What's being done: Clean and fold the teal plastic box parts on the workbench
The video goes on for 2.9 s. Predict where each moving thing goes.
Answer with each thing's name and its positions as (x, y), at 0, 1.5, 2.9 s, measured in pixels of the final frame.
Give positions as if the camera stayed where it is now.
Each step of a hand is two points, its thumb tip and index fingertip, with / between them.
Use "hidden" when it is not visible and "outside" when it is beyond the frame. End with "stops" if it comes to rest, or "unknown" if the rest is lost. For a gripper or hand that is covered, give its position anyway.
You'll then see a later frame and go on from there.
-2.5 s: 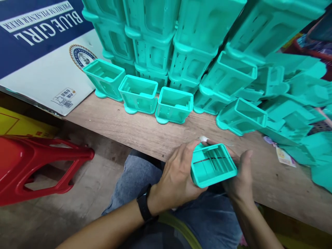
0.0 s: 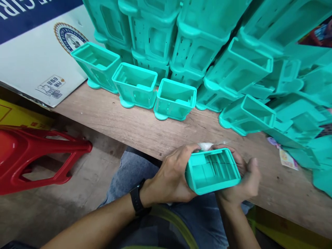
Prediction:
teal plastic box: (213, 170) (217, 168) (217, 175)
small white bottle in clear plastic wrap: (206, 146) hidden (248, 146)
left hand: (207, 187)/(205, 147) (226, 188)/(217, 148) (212, 184)/(223, 141)
right hand: (257, 156)/(218, 150) (265, 157)/(216, 143) (247, 172)/(223, 144)

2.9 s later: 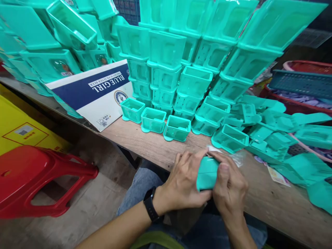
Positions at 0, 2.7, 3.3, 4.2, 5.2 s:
teal plastic box: (208, 173) (128, 95) stops
small white bottle in clear plastic wrap: (222, 152) (228, 167) (282, 161) (262, 179) (298, 199)
narrow teal box panel: (265, 152) (265, 152) (265, 152) (234, 175) (194, 160)
wide teal box shell half: (321, 195) (321, 195) (321, 195) (321, 195) (266, 194)
left hand: (210, 189)/(209, 150) (126, 103)/(114, 85) (180, 159)/(187, 152) (230, 174)/(215, 155) (202, 183)/(191, 141)
right hand: (223, 167)/(210, 153) (217, 175)/(213, 164) (262, 158)/(256, 152) (261, 193)/(247, 191) (282, 214)/(263, 200)

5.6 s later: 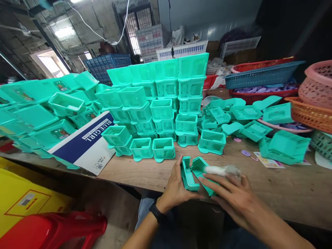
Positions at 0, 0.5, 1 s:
small white bottle in clear plastic wrap: (220, 170) (218, 176) (209, 168)
narrow teal box panel: (188, 174) (184, 176) (182, 181)
wide teal box shell half: (203, 174) (198, 174) (198, 182)
left hand: (206, 201)/(181, 155) (202, 199)/(175, 155) (196, 210)/(177, 162)
right hand: (219, 191)/(201, 181) (202, 194)/(198, 175) (197, 204)/(191, 163)

